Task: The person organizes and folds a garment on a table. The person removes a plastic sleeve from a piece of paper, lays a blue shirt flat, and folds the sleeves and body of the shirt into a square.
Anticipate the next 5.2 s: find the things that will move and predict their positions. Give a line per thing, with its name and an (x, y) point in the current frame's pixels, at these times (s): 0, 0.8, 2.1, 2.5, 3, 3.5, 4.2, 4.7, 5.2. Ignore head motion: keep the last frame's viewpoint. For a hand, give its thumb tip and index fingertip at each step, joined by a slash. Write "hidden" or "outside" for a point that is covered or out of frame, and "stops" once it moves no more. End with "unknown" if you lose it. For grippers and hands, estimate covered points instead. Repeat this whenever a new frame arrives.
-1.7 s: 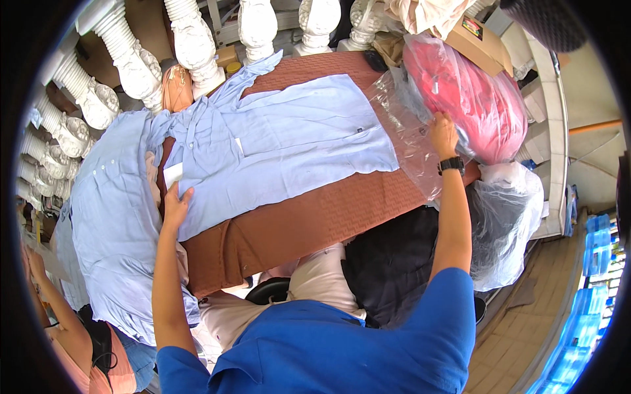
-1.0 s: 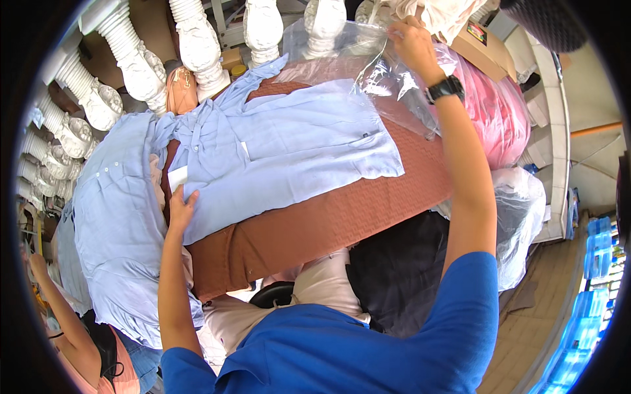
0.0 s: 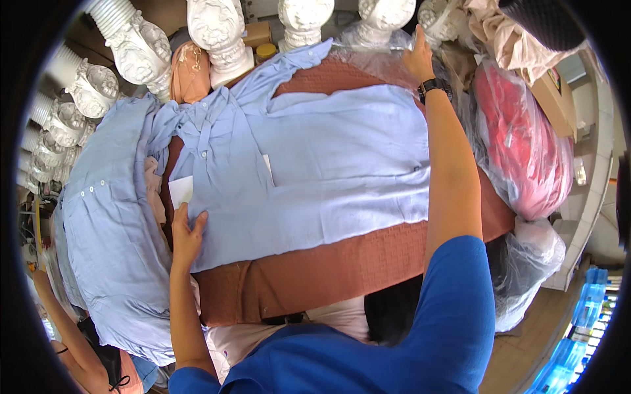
clear plastic sleeve: (380, 59) (396, 61) stops
light blue shirt: (301, 172) (308, 188) (307, 180) (301, 183) (305, 181) (301, 177) (288, 180) (269, 180) (254, 188)
left hand: (203, 214)/(196, 205) (202, 203)/(195, 190) (204, 198)/(196, 184) (205, 198)/(195, 185) (207, 198)/(197, 184) (207, 198)/(198, 183) (209, 204)/(195, 194) (213, 208)/(202, 198) (213, 207)/(201, 199)
right hand: (403, 47)/(418, 24) (436, 134)/(438, 126) (399, 193)/(397, 189) (416, 188)/(420, 185) (357, 197)/(361, 198) (446, 182)/(453, 183) (290, 140)/(293, 128) (221, 92)/(232, 76) (235, 58)/(227, 54)

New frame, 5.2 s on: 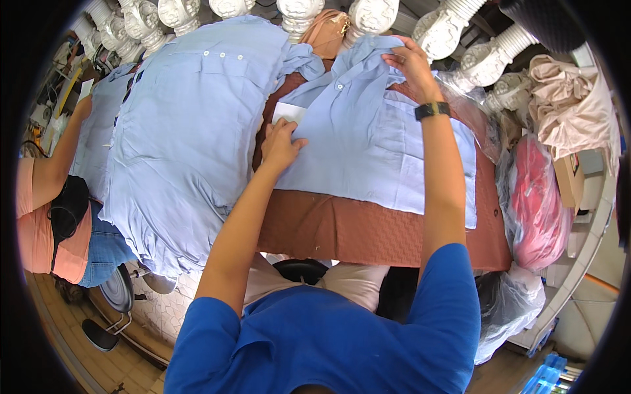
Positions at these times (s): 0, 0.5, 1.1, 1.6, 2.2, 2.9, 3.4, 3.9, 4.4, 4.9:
light blue shirt: (371, 140) (383, 148) (381, 148) (372, 149) (371, 146) (382, 143) (374, 159) (386, 164) stops
left hand: (306, 142)/(298, 130) (298, 140)/(298, 132) (298, 139)/(297, 130) (288, 135)/(303, 117) (310, 144)/(306, 114) (293, 135)/(289, 111) (282, 132)/(285, 111) (277, 131)/(280, 111) stops
right hand: (396, 49)/(390, 42) (440, 172)/(439, 166) (419, 180)/(430, 170) (351, 111)/(352, 100) (361, 69)/(359, 63) (351, 156)/(344, 148) (452, 140)/(450, 137) (483, 190)/(484, 181) (473, 166)/(480, 163) (457, 154)/(457, 152)

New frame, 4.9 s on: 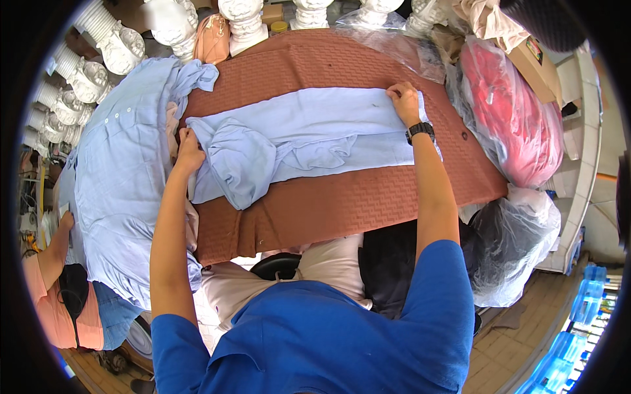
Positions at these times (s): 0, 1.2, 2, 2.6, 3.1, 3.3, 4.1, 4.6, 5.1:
light blue shirt: (310, 134) (315, 131) (309, 135) (312, 131) (311, 130) (313, 130) (294, 136) stops
left hand: (199, 151)/(197, 132) (203, 150)/(200, 130) (198, 151)/(198, 130) (200, 150)/(198, 131) (202, 145)/(199, 128) (203, 144)/(199, 127) (208, 143)/(208, 119) (213, 132)/(208, 118) (219, 137)/(207, 120)
right hand: (390, 90)/(391, 88) (484, 207)/(487, 207) (334, 61)/(337, 60) (398, 122)/(401, 119) (465, 166)/(468, 165) (464, 168)/(475, 171) (237, 179)/(242, 163) (248, 173)/(241, 154) (300, 133)/(301, 122)

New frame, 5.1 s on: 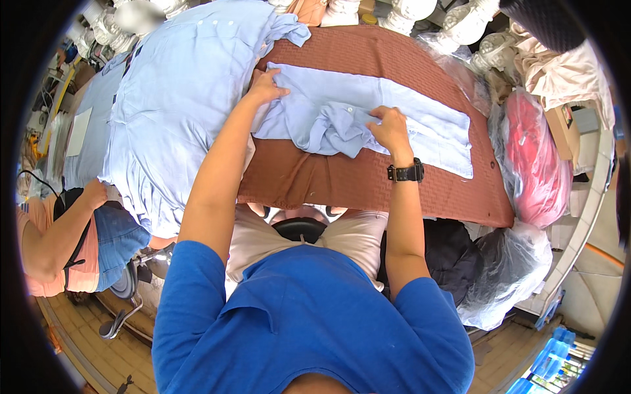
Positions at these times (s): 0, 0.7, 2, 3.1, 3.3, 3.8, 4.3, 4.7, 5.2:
left hand: (284, 89)/(276, 70) (284, 94)/(274, 71) (286, 93)/(277, 69) (286, 88)/(279, 88) (293, 87)/(286, 86) (297, 84)/(292, 85) (278, 81)/(273, 83) (288, 82)/(280, 86) (261, 78)/(267, 70)
right hand: (373, 110)/(377, 101) (304, 99)/(307, 87) (332, 118)/(333, 101) (391, 96)/(402, 88) (342, 105)/(348, 96) (397, 94)/(409, 97) (418, 88)/(420, 85) (407, 107)/(409, 96) (353, 91)/(357, 76)

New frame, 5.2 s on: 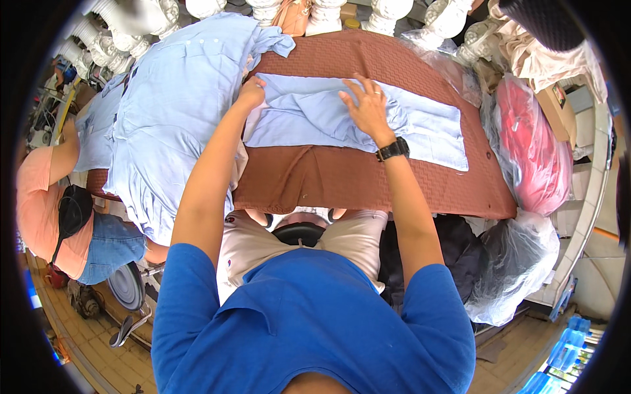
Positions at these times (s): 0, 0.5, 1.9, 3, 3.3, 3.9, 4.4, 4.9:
left hand: (257, 90)/(262, 82) (250, 92)/(252, 80) (264, 76)/(264, 69) (266, 87)/(258, 77) (266, 86)/(256, 73) (261, 102)/(272, 81) (268, 113)/(263, 89) (272, 80)/(278, 75)
right hand: (342, 95)/(346, 81) (313, 103)/(324, 84) (270, 74)/(269, 69) (262, 80)/(267, 67) (268, 82)/(270, 65) (273, 110)/(273, 102) (279, 99)/(283, 83) (281, 92)/(285, 86)

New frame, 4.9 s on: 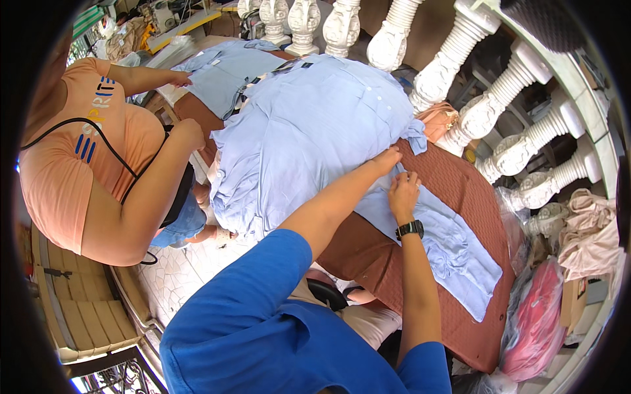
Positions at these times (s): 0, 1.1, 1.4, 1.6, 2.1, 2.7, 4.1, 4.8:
left hand: (391, 161)/(398, 161) (387, 163)/(388, 159) (385, 166)/(390, 156) (379, 167)/(387, 152) (396, 178)/(409, 171) (398, 181)/(395, 174) (459, 279)/(473, 267) (456, 283)/(468, 272)
right hand: (395, 179)/(401, 177) (413, 217)/(424, 211) (426, 240)/(435, 220) (436, 240)/(441, 224) (451, 229)/(461, 220) (462, 239)/(478, 239) (484, 289)/(484, 297) (477, 291)/(480, 302)

